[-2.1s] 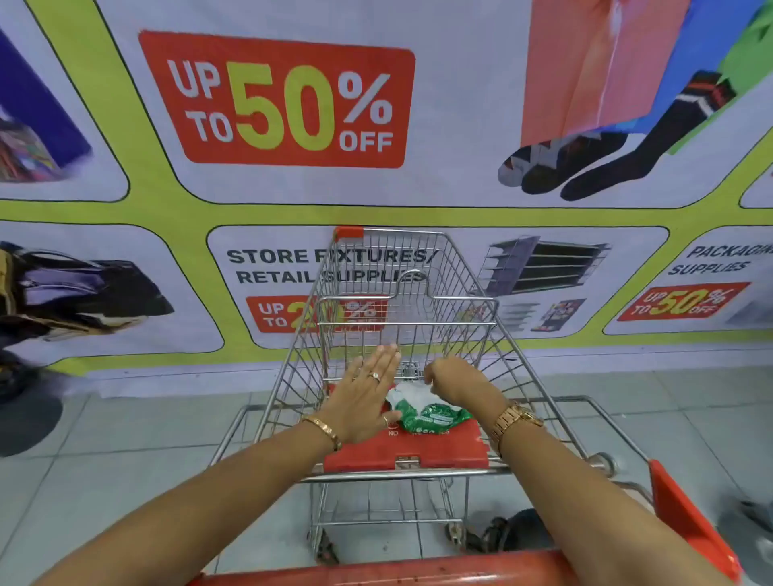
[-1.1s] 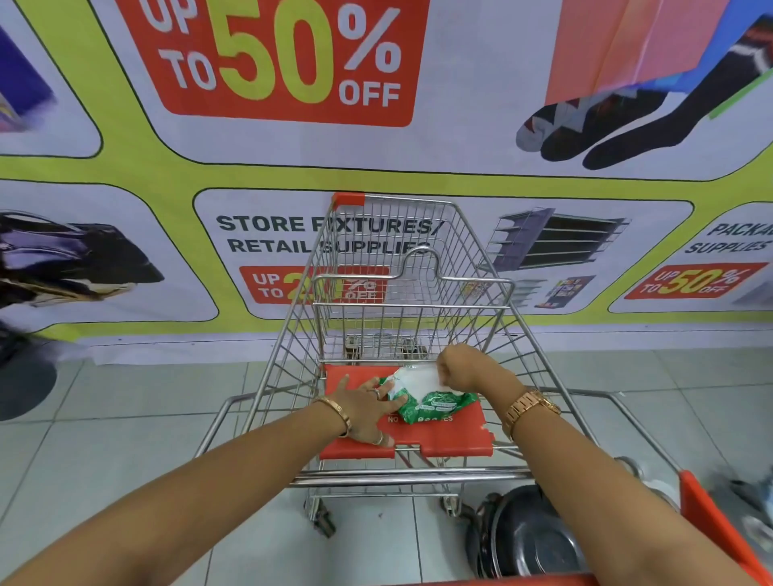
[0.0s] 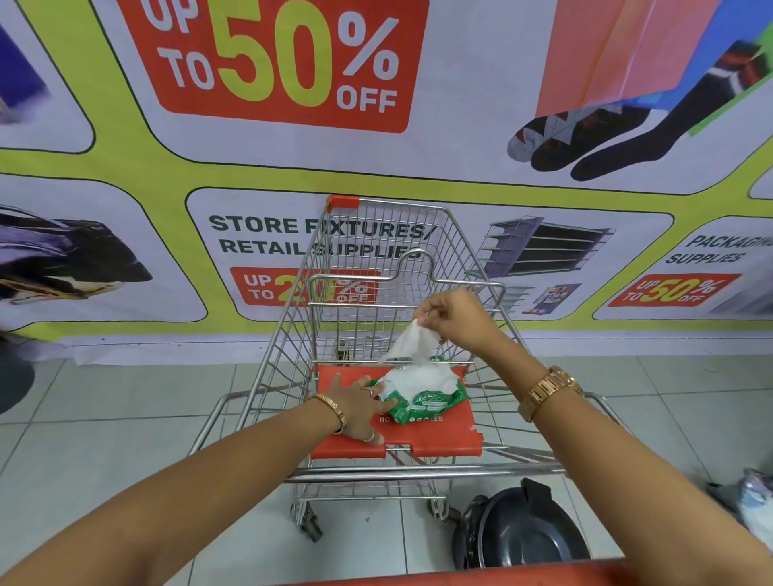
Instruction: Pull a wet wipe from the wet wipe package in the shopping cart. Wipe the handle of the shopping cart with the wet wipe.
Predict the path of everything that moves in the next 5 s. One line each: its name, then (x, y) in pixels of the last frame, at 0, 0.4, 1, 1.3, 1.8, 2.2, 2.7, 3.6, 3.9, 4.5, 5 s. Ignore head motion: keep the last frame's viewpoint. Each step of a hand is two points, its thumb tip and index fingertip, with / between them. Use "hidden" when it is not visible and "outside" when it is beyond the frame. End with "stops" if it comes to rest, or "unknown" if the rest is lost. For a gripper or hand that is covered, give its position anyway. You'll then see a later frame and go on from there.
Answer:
white wet wipe: (413, 343) (433, 339) (397, 315) (381, 290) (382, 274) (406, 357) (410, 527) outside outside (416, 580) (401, 574)
left hand: (382, 437)/(396, 397) (409, 365)/(392, 321) (378, 293)/(372, 294) (365, 273)/(329, 291) (285, 266)/(289, 276) (325, 355)/(318, 347) (320, 552)/(325, 523) (229, 516)/(223, 448) (212, 482)/(198, 420) (196, 468)/(180, 412) (190, 467)/(168, 408)
right hand: (423, 319)/(420, 322) (426, 292)/(435, 318) (433, 276)/(426, 291) (430, 275)/(429, 279) (469, 275)/(476, 266) (508, 366)/(479, 333) (524, 505)/(505, 477) outside/(350, 558) (320, 575)/(354, 582) (331, 578)/(361, 579) (313, 573)/(340, 561)

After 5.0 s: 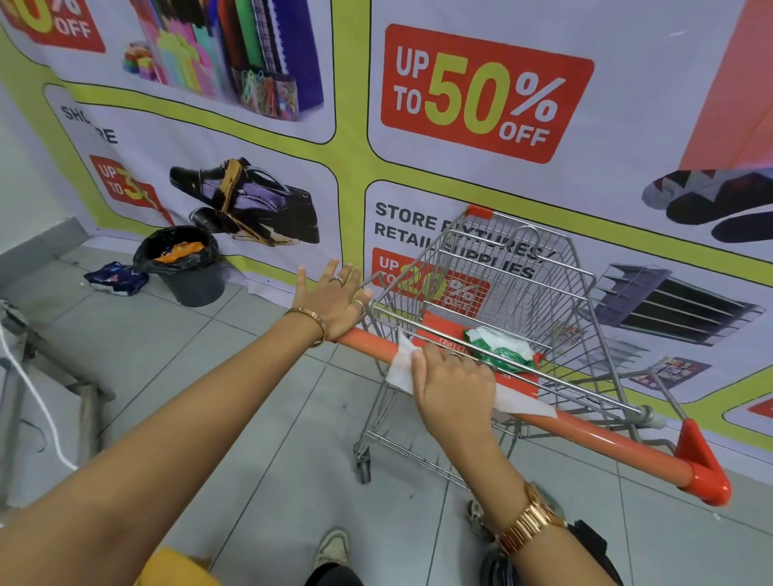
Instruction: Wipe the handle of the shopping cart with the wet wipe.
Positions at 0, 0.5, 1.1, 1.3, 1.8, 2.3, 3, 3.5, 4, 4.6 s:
white wet wipe: (465, 384) (505, 401) (497, 389) (448, 369) (460, 376) (438, 367) (464, 379) (514, 395) (470, 376) (498, 392)
left hand: (365, 290)/(358, 264) (365, 287)/(355, 261) (372, 291)/(357, 264) (371, 291)/(355, 262) (371, 292)/(354, 262) (374, 295)/(354, 266) (371, 292)/(350, 263) (424, 300)/(399, 273) (426, 305)/(404, 278) (427, 306)/(404, 280)
right hand: (418, 353)/(429, 369) (451, 366)/(464, 388) (460, 357)/(464, 389) (415, 337)/(420, 367) (427, 351)/(433, 372) (410, 337)/(412, 358) (461, 358)/(467, 390) (490, 380)/(491, 387) (484, 374)/(483, 386) (494, 371)/(491, 393)

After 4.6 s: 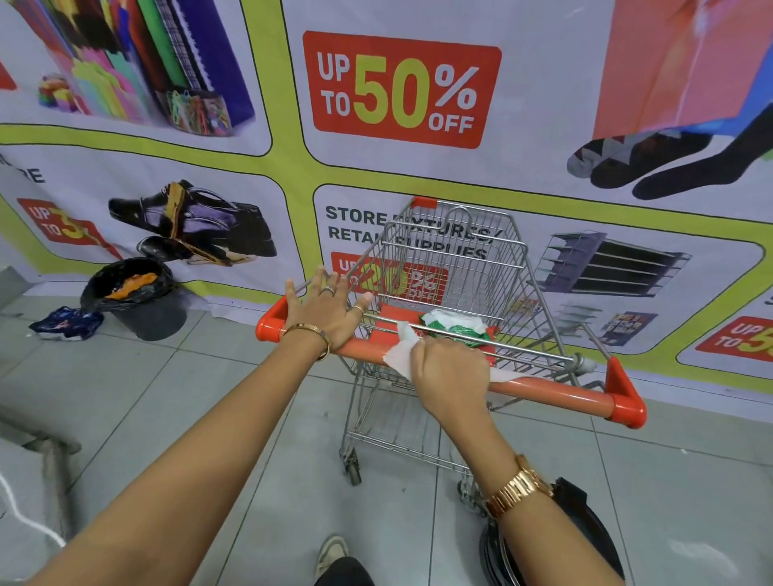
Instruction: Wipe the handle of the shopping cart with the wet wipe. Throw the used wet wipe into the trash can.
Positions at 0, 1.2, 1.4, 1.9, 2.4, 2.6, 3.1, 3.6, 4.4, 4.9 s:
white wet wipe: (441, 362) (483, 370) (467, 371) (504, 381) (534, 389) (484, 372) (420, 312) (606, 224) outside outside
left hand: (367, 294)/(345, 274) (377, 299)/(356, 276) (371, 296)/(350, 275) (379, 299)/(354, 282) (376, 297)/(353, 280) (376, 296)/(353, 279) (360, 269)/(355, 275) (556, 222)/(560, 233) outside (737, 491)/(735, 490)
right hand: (433, 343)/(437, 365) (458, 348)/(462, 376) (444, 359)/(456, 370) (436, 367)/(466, 365) (471, 372)/(488, 365) (425, 349)/(441, 366) (431, 284)/(418, 302) (721, 175)/(694, 162) outside outside

